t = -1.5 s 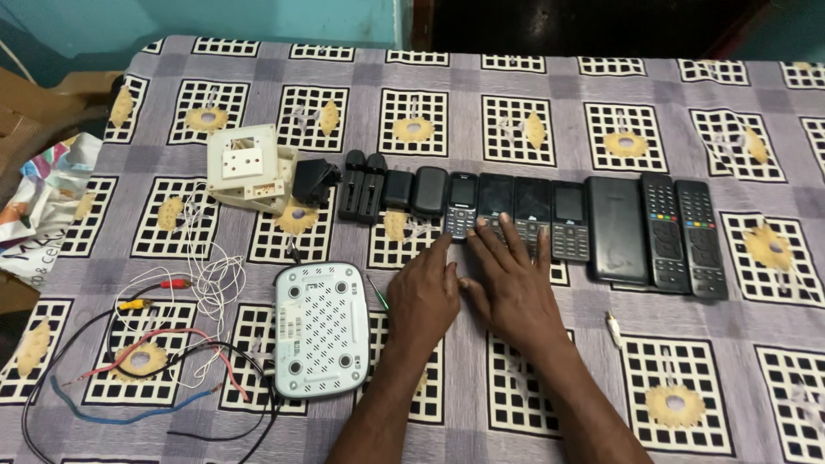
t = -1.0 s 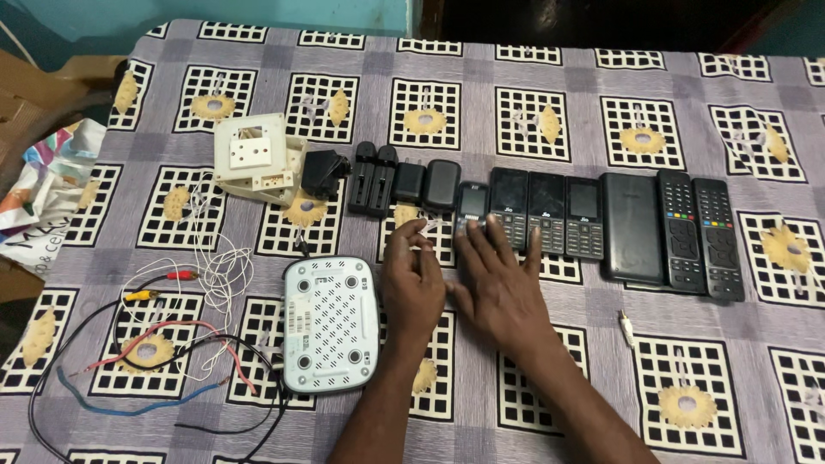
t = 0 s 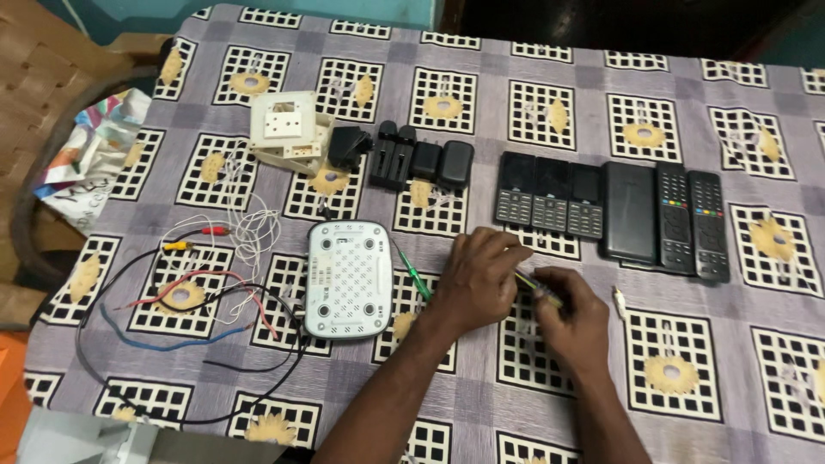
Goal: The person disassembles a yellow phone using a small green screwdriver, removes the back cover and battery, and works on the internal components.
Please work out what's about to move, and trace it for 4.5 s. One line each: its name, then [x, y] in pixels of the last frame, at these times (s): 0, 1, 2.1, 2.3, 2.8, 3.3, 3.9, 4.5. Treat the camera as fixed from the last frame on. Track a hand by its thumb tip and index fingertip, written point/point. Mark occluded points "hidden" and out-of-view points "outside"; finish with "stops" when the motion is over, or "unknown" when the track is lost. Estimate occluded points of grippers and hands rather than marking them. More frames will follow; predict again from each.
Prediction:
yellow keypad phone with dark front: [531, 284] [480, 219] [488, 262] [490, 265] [492, 266] [497, 268] [517, 282] [522, 268]
dark blue phone back cover: hidden hidden [493, 260] [495, 263] [496, 266] [501, 267] [517, 280] [523, 261]
left hand: [503, 274]/[524, 251] [471, 229]/[469, 213] [490, 253]/[479, 221] [490, 247]/[480, 222] [497, 254]/[483, 222] [506, 274]/[496, 226] [534, 304]/[535, 246] [499, 269]/[501, 242]
right hand: [543, 296]/[543, 275] [448, 301]/[447, 289] [514, 298]/[503, 270] [516, 299]/[502, 272] [516, 303]/[505, 276] [515, 302]/[509, 275] [533, 290]/[536, 262] [558, 291]/[556, 273]

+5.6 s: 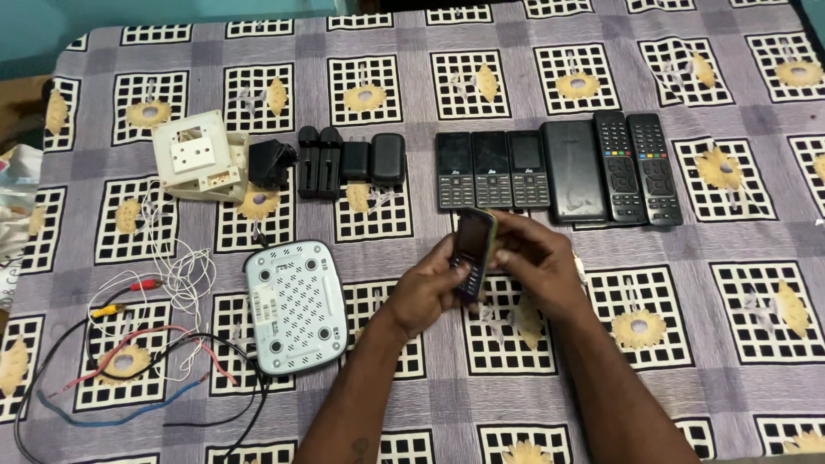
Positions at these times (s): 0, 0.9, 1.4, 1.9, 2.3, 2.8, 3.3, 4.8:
yellow keypad phone with dark front: [472, 255] [435, 255] [436, 257] [448, 256] [450, 261] [438, 258] [438, 250] [437, 250]
left hand: [467, 263]/[477, 227] [403, 227]/[447, 213] [408, 223]/[453, 239] [411, 226]/[468, 247] [407, 228]/[448, 236] [414, 224]/[432, 229] [430, 229]/[428, 215] [429, 229]/[425, 217]
right hand: [495, 256]/[488, 217] [460, 300]/[443, 255] [456, 291]/[450, 256] [468, 273]/[469, 253] [468, 273]/[467, 255] [472, 273]/[461, 259] [476, 286]/[455, 241] [474, 288]/[457, 253]

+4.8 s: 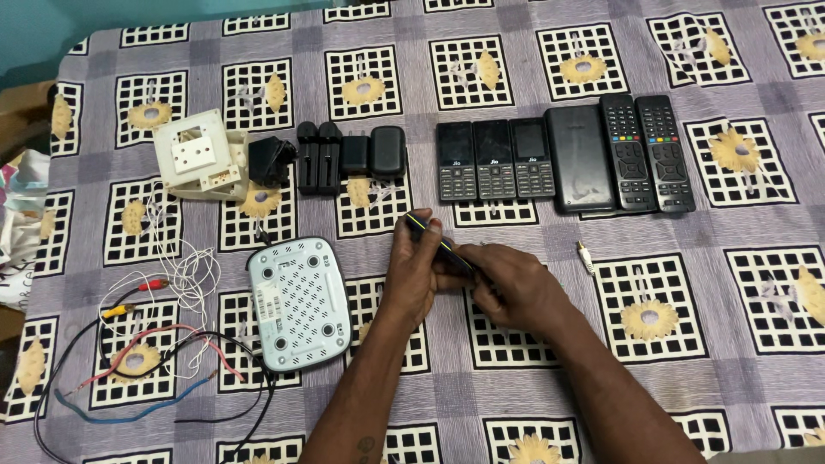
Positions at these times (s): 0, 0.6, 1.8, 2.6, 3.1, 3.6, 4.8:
yellow keypad phone with dark front: [442, 244] [430, 238] [466, 249] [459, 256] [462, 255] [467, 255] [469, 261]
left hand: [433, 223]/[430, 211] [418, 223]/[408, 190] [477, 273]/[454, 204] [464, 260]/[465, 230] [459, 254]/[462, 224] [461, 261]/[464, 225] [455, 250]/[475, 227]
right hand: [480, 282]/[462, 247] [472, 272]/[460, 248] [505, 258]/[479, 230] [480, 266]/[469, 244] [483, 266]/[470, 234] [484, 264]/[472, 231] [486, 264]/[478, 239]

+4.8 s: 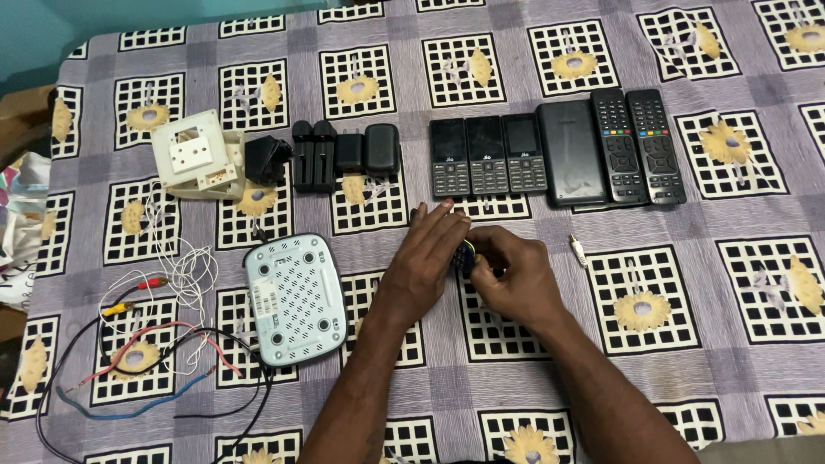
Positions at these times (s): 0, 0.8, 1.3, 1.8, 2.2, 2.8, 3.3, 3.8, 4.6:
yellow keypad phone with dark front: [463, 256] [457, 245] [449, 250] [450, 259] [453, 257] [452, 257] [449, 251] [444, 249] [453, 251]
left hand: [449, 245]/[468, 222] [450, 257]/[463, 216] [442, 260]/[456, 221] [441, 264]/[452, 233] [448, 257]/[453, 230] [444, 260]/[454, 225] [453, 261]/[455, 217] [471, 265]/[452, 225] [469, 274]/[463, 204]
right hand: [480, 259]/[471, 234] [480, 249]/[467, 226] [471, 264]/[460, 241] [465, 275]/[453, 242] [473, 270]/[462, 241] [473, 268]/[461, 242] [459, 275]/[456, 237] [476, 261]/[465, 229] [475, 255]/[467, 220]

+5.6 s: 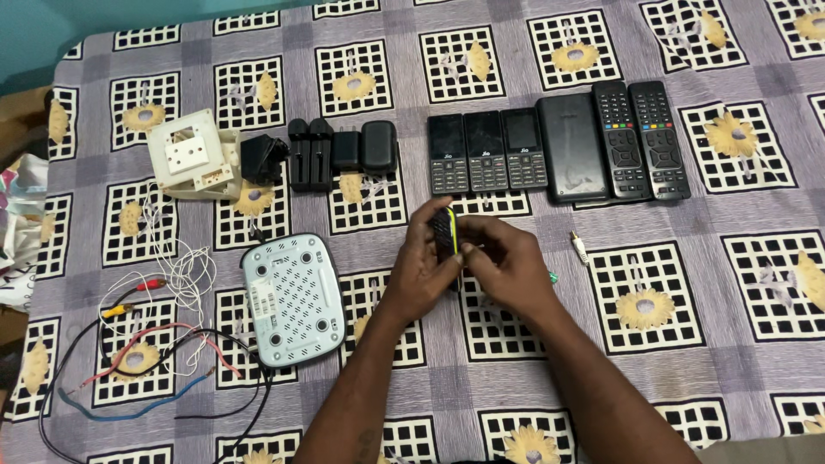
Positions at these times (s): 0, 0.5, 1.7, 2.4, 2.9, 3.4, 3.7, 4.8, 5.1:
left hand: [463, 256]/[447, 196] [438, 228]/[433, 197] [447, 239]/[440, 213] [435, 230]/[426, 208] [435, 230]/[424, 208] [421, 220]/[415, 201] [444, 232]/[421, 186] [464, 253]/[430, 188] [457, 252]/[427, 188]
right hand: [469, 250]/[459, 224] [457, 273]/[452, 225] [473, 276]/[457, 228] [470, 286]/[449, 236] [469, 282]/[450, 232] [473, 283]/[451, 230] [467, 276]/[451, 226] [471, 267]/[451, 221] [473, 275]/[456, 222]

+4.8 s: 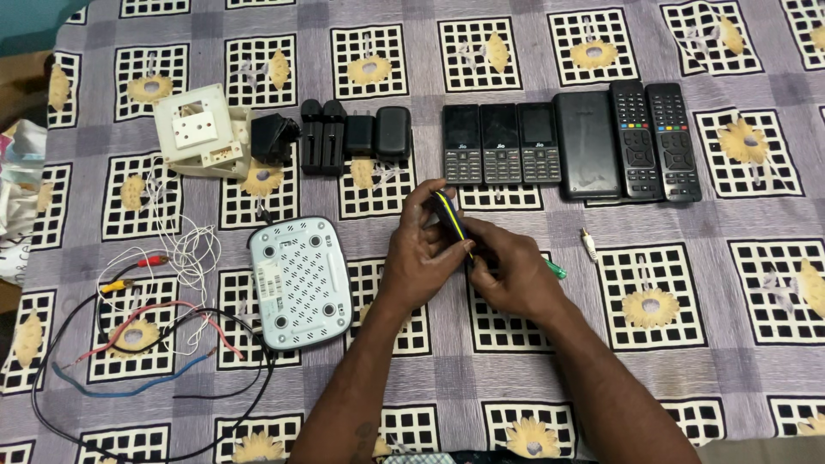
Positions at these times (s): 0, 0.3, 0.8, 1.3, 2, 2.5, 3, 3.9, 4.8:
yellow keypad phone with dark front: [450, 223] [446, 219] [456, 230] [470, 245] [474, 252] [476, 252] [459, 251] [417, 235] [443, 239]
dark blue phone back cover: [455, 217] [452, 214] [464, 226] [478, 245] [485, 252] [489, 253] [480, 245] [466, 309] [467, 283]
left hand: [470, 247]/[439, 180] [463, 246]/[436, 180] [472, 259]/[457, 191] [481, 268]/[468, 207] [485, 272]/[470, 224] [486, 273]/[474, 222] [476, 272]/[473, 212] [404, 226]/[400, 203] [432, 246]/[434, 220]
right hand: [477, 261]/[459, 215] [478, 269]/[463, 216] [481, 264]/[467, 219] [474, 265]/[474, 225] [493, 266]/[476, 231] [491, 260]/[477, 230] [488, 269]/[479, 217] [481, 339]/[443, 297] [480, 251]/[474, 232]

